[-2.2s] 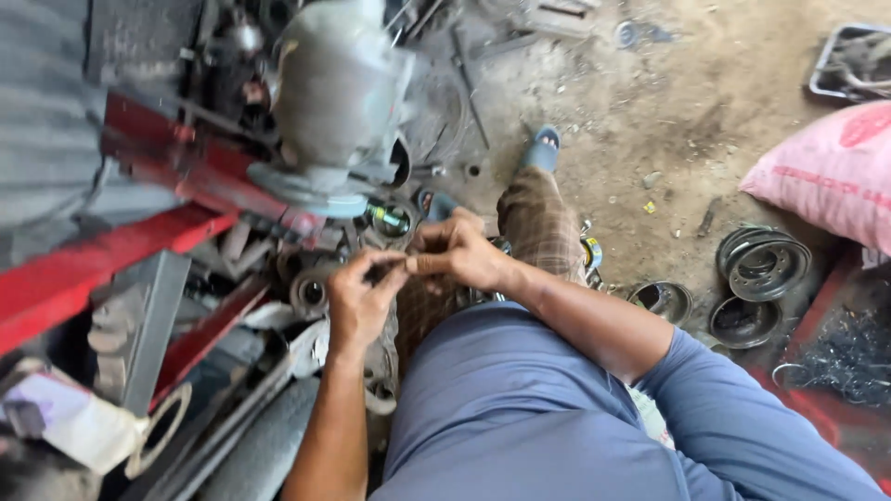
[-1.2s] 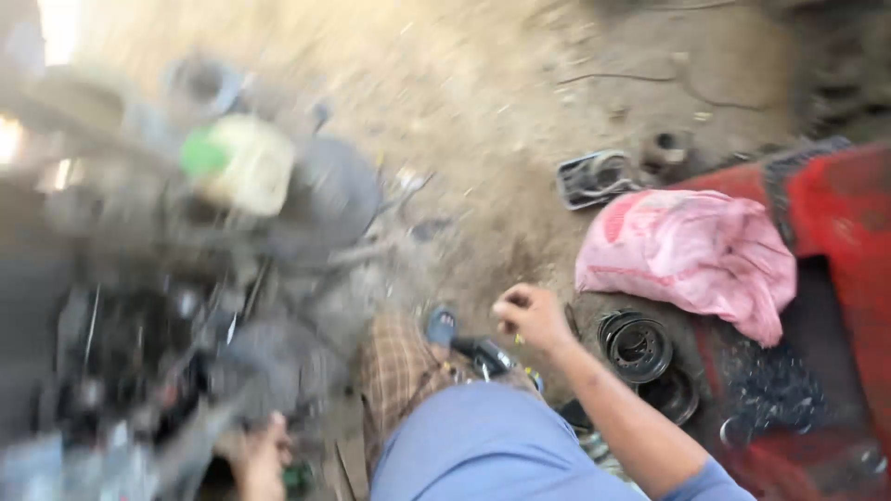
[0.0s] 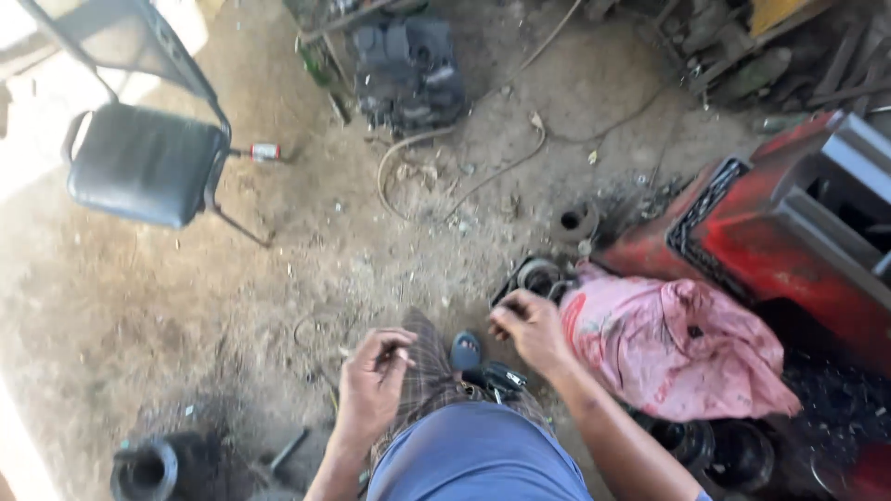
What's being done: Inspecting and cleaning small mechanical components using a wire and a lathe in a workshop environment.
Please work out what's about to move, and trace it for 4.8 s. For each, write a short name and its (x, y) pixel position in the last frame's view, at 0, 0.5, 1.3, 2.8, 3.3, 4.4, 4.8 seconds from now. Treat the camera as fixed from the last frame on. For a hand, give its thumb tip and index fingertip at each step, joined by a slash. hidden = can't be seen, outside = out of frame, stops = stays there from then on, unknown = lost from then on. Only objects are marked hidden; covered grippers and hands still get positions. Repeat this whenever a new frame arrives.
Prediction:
small metal bushing: hidden (491, 64) outside outside outside outside outside
left hand: (405, 354)/(410, 346) (481, 35)/(494, 28) outside outside outside outside outside
right hand: (496, 312)/(494, 317) (484, 76)/(485, 76) outside outside outside outside outside

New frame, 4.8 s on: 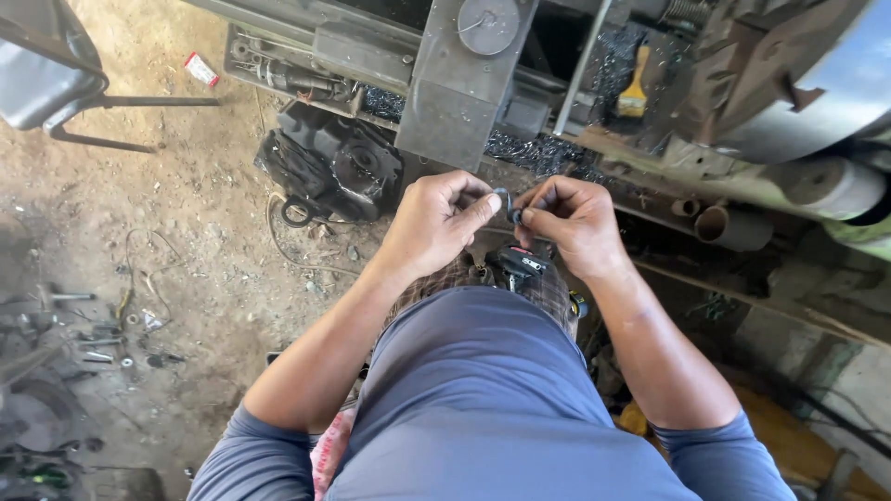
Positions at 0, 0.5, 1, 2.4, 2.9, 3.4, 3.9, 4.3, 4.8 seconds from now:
small metal bushing: (515, 216) (448, 148) (445, 92) (452, 68) (451, 69) (455, 73) (457, 74) (452, 77) (452, 80)
small curved metal hook piece: (504, 196) (467, 85) (467, 85) (467, 85) (467, 85) (462, 85) stops
left hand: (494, 205)/(496, 200) (444, 158)/(447, 134) (442, 99)/(444, 83) (439, 66)/(437, 67) (439, 72)/(440, 71) (452, 65)/(450, 61) (454, 59)/(450, 56) (456, 58)/(450, 55) (449, 62)/(458, 56)
right hand: (520, 215)/(531, 217) (455, 155)/(454, 160) (460, 141)/(463, 148) (446, 97)/(455, 93) (449, 85)/(457, 77) stops

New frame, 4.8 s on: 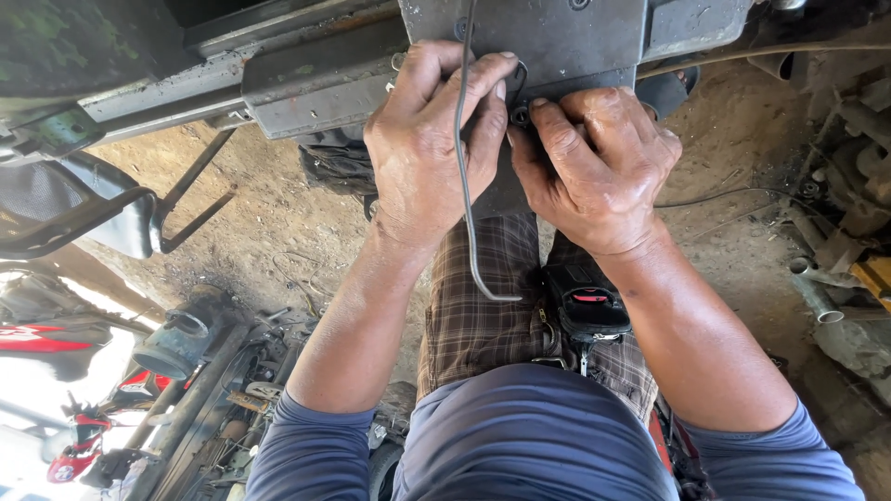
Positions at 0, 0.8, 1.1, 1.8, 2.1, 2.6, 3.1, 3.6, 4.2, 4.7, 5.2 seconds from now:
left hand: (494, 80)/(509, 62) (494, 77)/(508, 61) (493, 76)/(506, 62) (491, 76)/(505, 63) (490, 76)/(503, 61) (491, 77)/(498, 58) (491, 76)/(500, 60) (488, 79)/(502, 62) (489, 77)/(503, 63) (486, 79)/(505, 62) (482, 74)/(487, 61)
right hand: (520, 111)/(533, 109) (513, 120)/(542, 106) (512, 116)/(541, 104) (525, 114)/(538, 107) (521, 115)/(534, 109) (510, 113)/(526, 105) (500, 120)/(524, 111) (501, 123)/(524, 116) (499, 125)/(522, 116) (495, 133)/(526, 113) (491, 149)/(536, 113)

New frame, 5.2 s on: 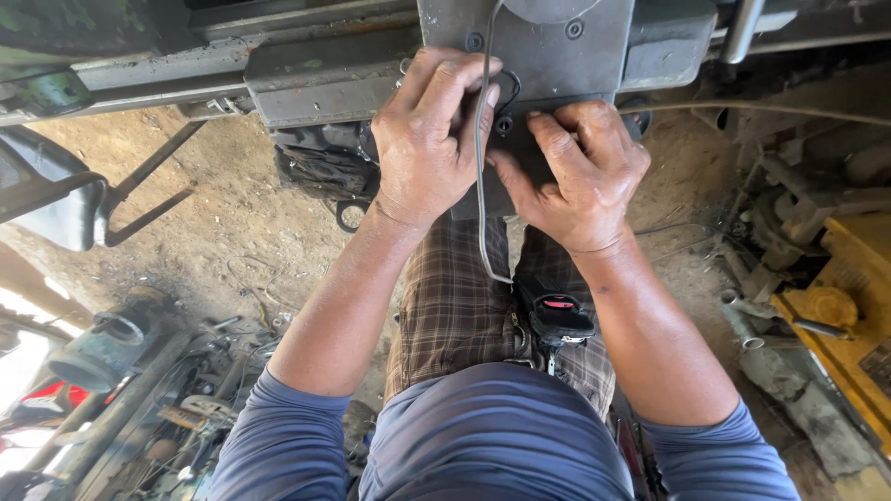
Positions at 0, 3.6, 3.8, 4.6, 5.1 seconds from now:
small curved metal hook piece: (514, 84) (504, 103) (507, 101) (498, 100) (504, 94)
left hand: (489, 78)/(495, 68) (505, 133)/(475, 130) (518, 139)/(472, 121) (503, 141)/(486, 104) (512, 143)/(493, 91)
right hand: (489, 146)/(531, 119) (563, 65)/outside (542, 177)/(580, 85) (503, 179)/(518, 126) (500, 180)/(521, 117)

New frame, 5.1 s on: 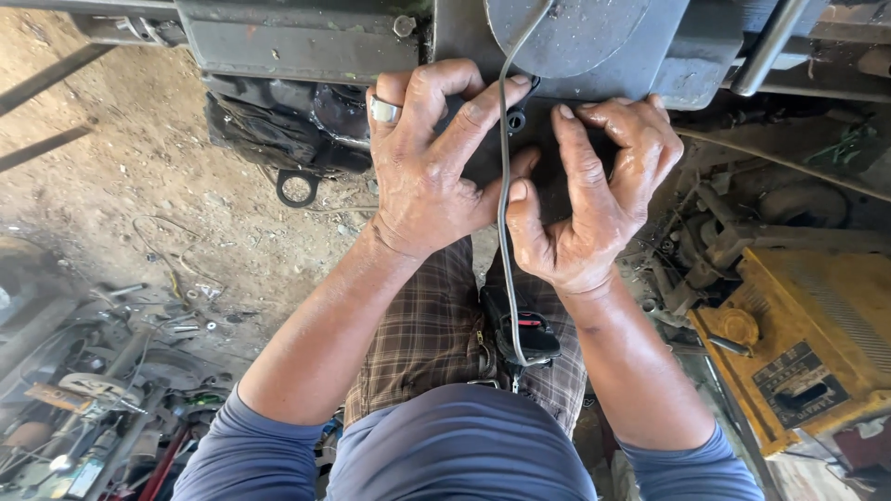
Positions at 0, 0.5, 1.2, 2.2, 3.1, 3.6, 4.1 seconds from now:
left hand: (535, 144)/(520, 77) (552, 133)/(535, 94) (569, 144)/(553, 113) (538, 135)/(526, 115) (505, 135)/(477, 127) unknown
right hand: (521, 187)/(550, 113) (593, 194)/(613, 124) (629, 224)/(626, 202) (525, 205)/(534, 195) (545, 195)/(554, 188) (766, 75)/(812, 66) (808, 118)/(815, 118)

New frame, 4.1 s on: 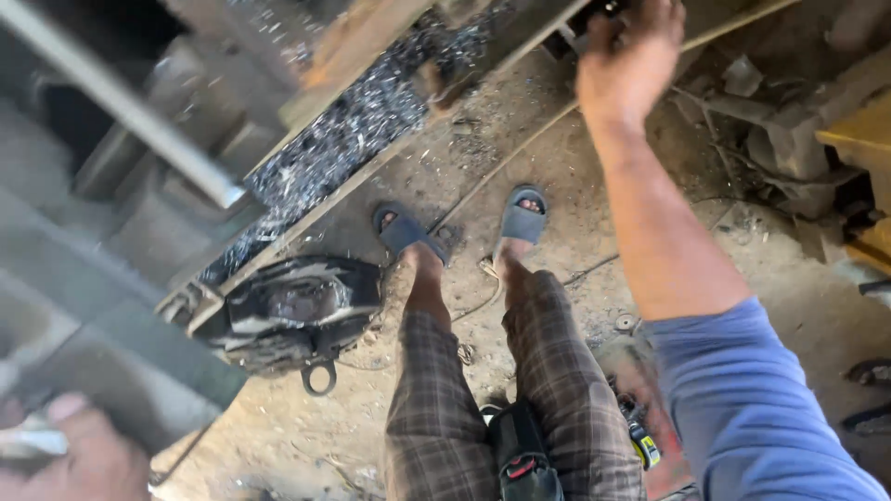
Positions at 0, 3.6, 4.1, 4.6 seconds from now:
right hand: (603, 21)/(610, 15) outside outside outside

